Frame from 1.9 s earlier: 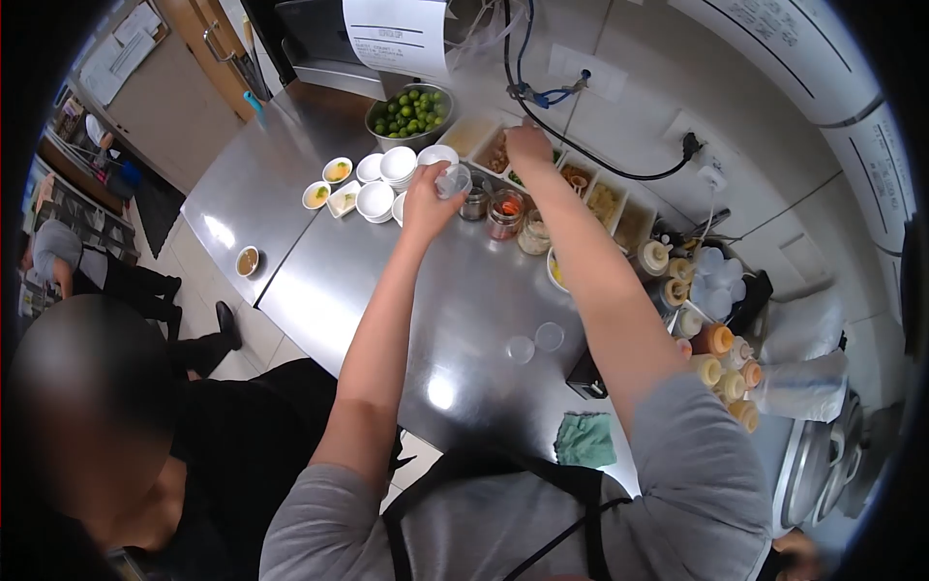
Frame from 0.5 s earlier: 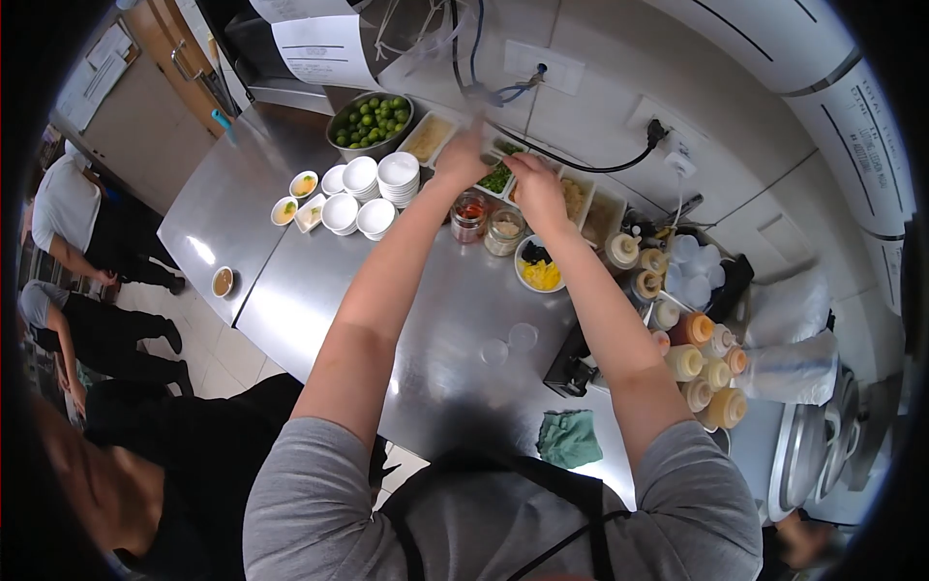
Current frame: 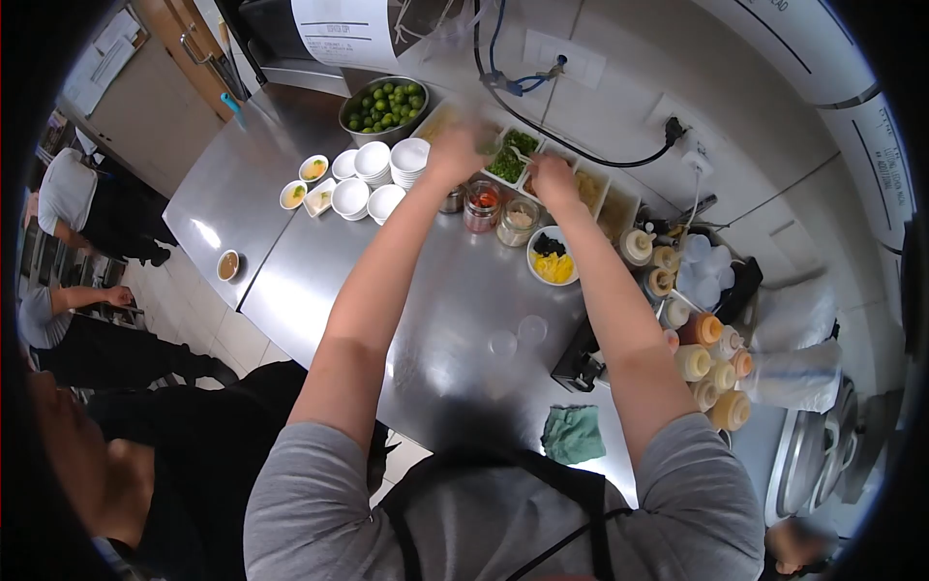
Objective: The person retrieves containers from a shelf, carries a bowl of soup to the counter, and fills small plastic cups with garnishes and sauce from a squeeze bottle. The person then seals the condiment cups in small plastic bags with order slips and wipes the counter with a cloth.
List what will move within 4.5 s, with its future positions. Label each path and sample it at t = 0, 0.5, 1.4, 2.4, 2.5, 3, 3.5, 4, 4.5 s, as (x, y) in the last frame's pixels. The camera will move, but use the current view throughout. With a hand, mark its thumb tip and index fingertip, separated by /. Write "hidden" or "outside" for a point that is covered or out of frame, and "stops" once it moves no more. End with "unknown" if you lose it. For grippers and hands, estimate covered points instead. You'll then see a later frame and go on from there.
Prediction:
small clear cup of chopped green garnish: hidden (468, 256) (495, 270) (473, 295) (464, 304) (474, 315) (486, 329) (486, 329) hidden
small clear sauce cup: (502, 344) (502, 344) (502, 344) (502, 344) (499, 350) (515, 328) (436, 298) (481, 312) (517, 327)
clear round sauce cup lid: (531, 330) (531, 330) (531, 330) (531, 330) (531, 330) (486, 302) (392, 270) (436, 273) (472, 281)
squeeze bottle of dark sauce: (674, 312) (674, 312) (674, 312) (674, 312) (674, 312) (674, 312) (674, 312) (676, 313) (726, 303)
left hand: (488, 164)/(479, 103) (466, 270)/(463, 215) (460, 259)/(475, 259) (470, 294)/(467, 285) (461, 300)/(456, 293) (488, 296)/(522, 300) (416, 273)/(441, 267) (462, 288)/(488, 286) (495, 299)/(526, 300)
right hand: (535, 168)/(533, 158) (535, 280)/(531, 282) (486, 286)/(497, 247) (488, 325)/(500, 307) (491, 359)/(496, 328) (510, 352)/(521, 320) (694, 314)/(711, 292) (692, 329)/(699, 318) (728, 319)/(759, 278)

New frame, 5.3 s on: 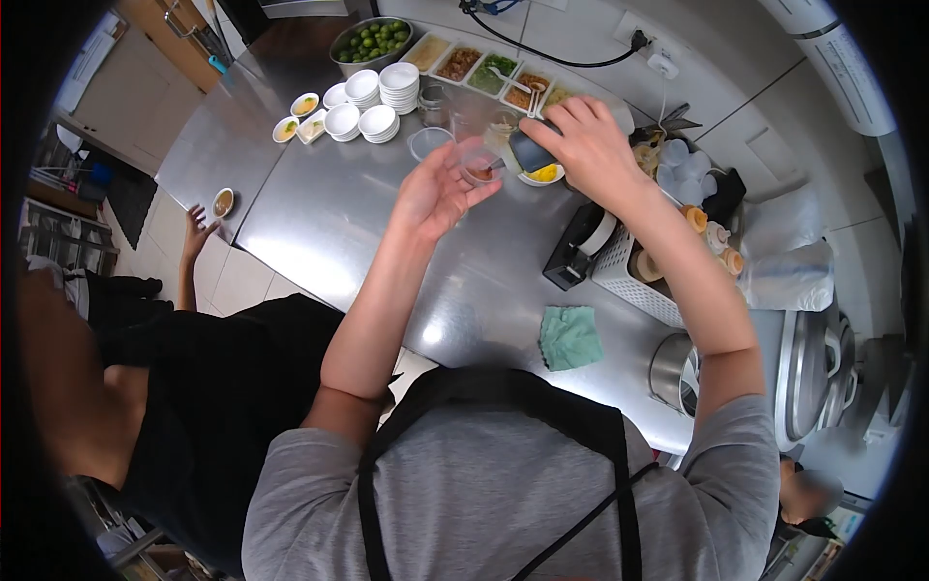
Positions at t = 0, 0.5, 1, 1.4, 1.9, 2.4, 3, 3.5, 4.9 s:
small clear sauce cup: (479, 164) (489, 159) (496, 158) (523, 151) (523, 173) (528, 185) (536, 190) (501, 179) (491, 228)
clear round sauce cup lid: (430, 144) (437, 141) (440, 140) (458, 127) (464, 147) (474, 158) (477, 157) (499, 175) (486, 224)
squeeze bottle of dark sauce: (559, 137) (563, 126) (575, 137) (558, 164) (697, 175) (678, 190) (657, 206) stops
left hand: (450, 143)/(481, 142) (456, 136)/(489, 137) (459, 136)/(494, 136) (476, 122)/(516, 125) (480, 143)/(517, 147) (490, 156)/(522, 159) (480, 168)/(504, 174) (493, 174)/(492, 169) (495, 236)/(493, 206)
right hand: (567, 145)/(531, 121) (571, 131)/(537, 113) (583, 148)/(558, 121) (547, 193)/(570, 144) (687, 184)/(719, 156) (643, 195)/(660, 168) (528, 208)/(558, 147) (498, 170)/(497, 167) (562, 219)/(564, 212)

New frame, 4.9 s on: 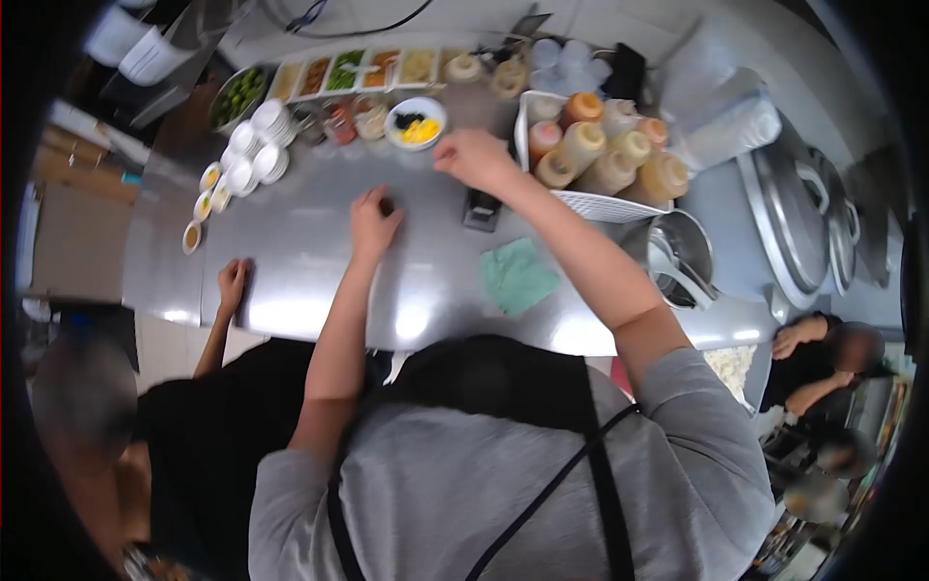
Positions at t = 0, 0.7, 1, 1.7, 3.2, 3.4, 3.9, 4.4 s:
small clear cup of chopped green garnish: hidden (354, 229) (363, 226) (390, 223) (390, 223) (390, 223) (390, 223) (368, 213)
small clear sauce cup: (386, 206) (347, 245) (360, 242) (392, 234) (392, 234) (392, 234) (392, 234) (374, 220)
small clear plastic bag: hidden hidden hidden (751, 121) (808, 84) (721, 84) (375, 179) (283, 235)
left hand: (398, 212)/(385, 186) (344, 230)/(341, 227) (358, 222)/(358, 225) (364, 213)/(347, 209) (601, 153)/(594, 128) (674, 212)/(693, 204) (308, 224)/(311, 190) (261, 252)/(259, 235)
right hand: (438, 166)/(439, 159) (361, 237)/(349, 208) (367, 237)/(353, 212) (774, 114)/(787, 114) (800, 86)/(801, 83) (735, 75)/(715, 68) (458, 145)/(449, 113) (370, 214)/(363, 205)

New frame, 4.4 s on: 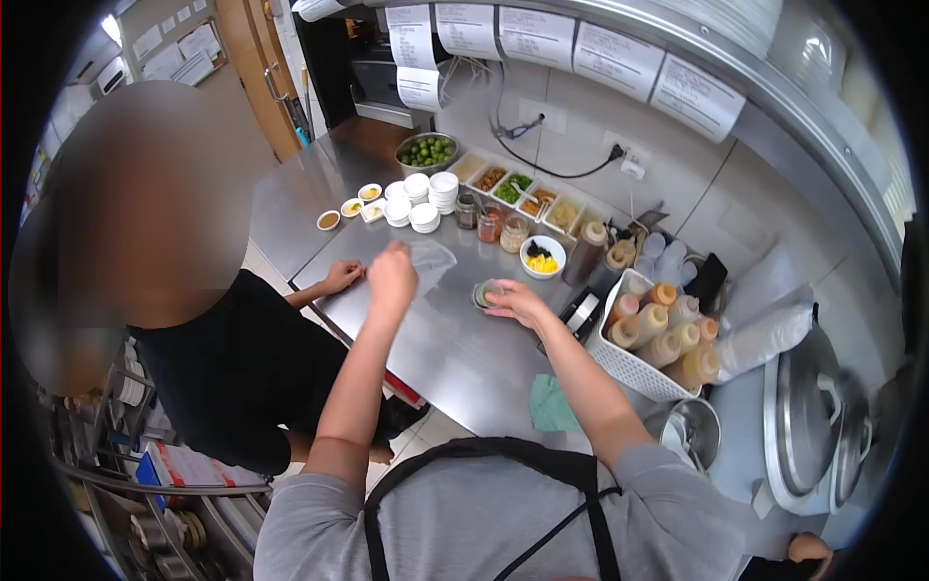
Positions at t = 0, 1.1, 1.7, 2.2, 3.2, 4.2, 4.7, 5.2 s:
small clear cup of chopped green garnish: (485, 295) (490, 340) hidden hidden (566, 363) (531, 340) (525, 320) (546, 333)
small clear plastic bag: (427, 267) (491, 322) (501, 320) (506, 335) (567, 353) (533, 330) (527, 308) (547, 323)
left hand: (405, 267)/(411, 255) (479, 368)/(449, 309) (505, 348)/(501, 333) (506, 353)/(501, 346) (567, 342)/(568, 338) (540, 319)/(543, 309) (525, 285)/(527, 267) (551, 295)/(561, 284)
right hand: (485, 296)/(482, 289) (503, 333)/(506, 319) (504, 304)/(501, 301) (506, 340)/(506, 333) (569, 332)/(569, 327) (551, 307)/(544, 295) (535, 297)/(537, 285) (556, 274)/(557, 272)

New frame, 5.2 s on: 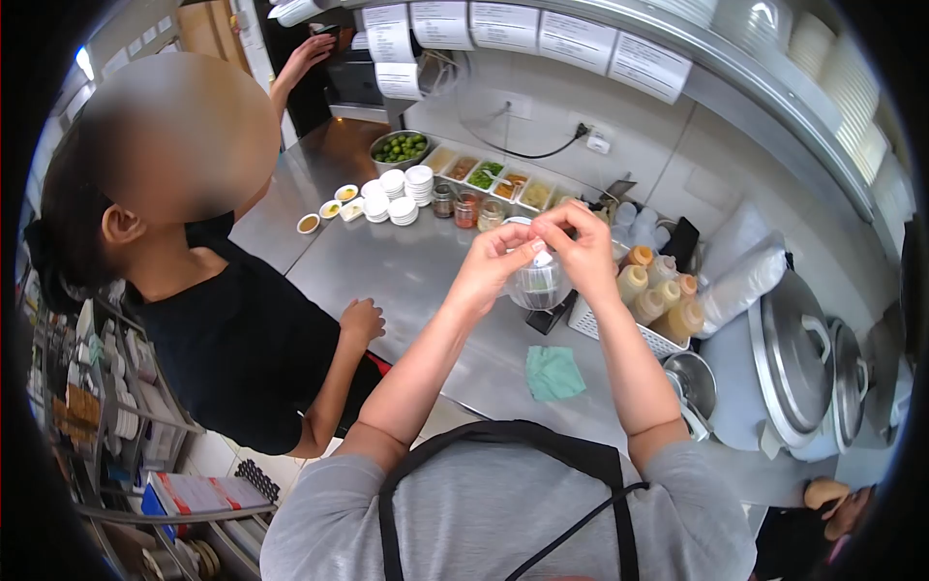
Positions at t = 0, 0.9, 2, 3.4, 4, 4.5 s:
small clear cup of chopped green garnish: (537, 286) (458, 316) hidden (445, 320) (440, 295) (418, 234)
small clear plastic bag: (537, 277) (458, 316) (441, 286) (446, 321) (439, 294) (418, 232)
white printed order slip: (649, 67) (556, 194) (472, 303) (442, 292) (434, 264) (410, 211)
green cloth: (553, 373) (553, 373) (553, 373) (553, 373) (553, 373) (474, 329)
left hand: (538, 247)/(545, 238) (470, 262)/(466, 243) (452, 289)/(463, 287) (436, 281)/(424, 264) (427, 263)/(411, 243) (414, 275)/(394, 261)
right hand: (540, 228)/(541, 227) (579, 217)/(602, 215) (536, 326)/(532, 326) (438, 278)/(444, 272) (490, 320)/(499, 299) (459, 356)/(457, 335)

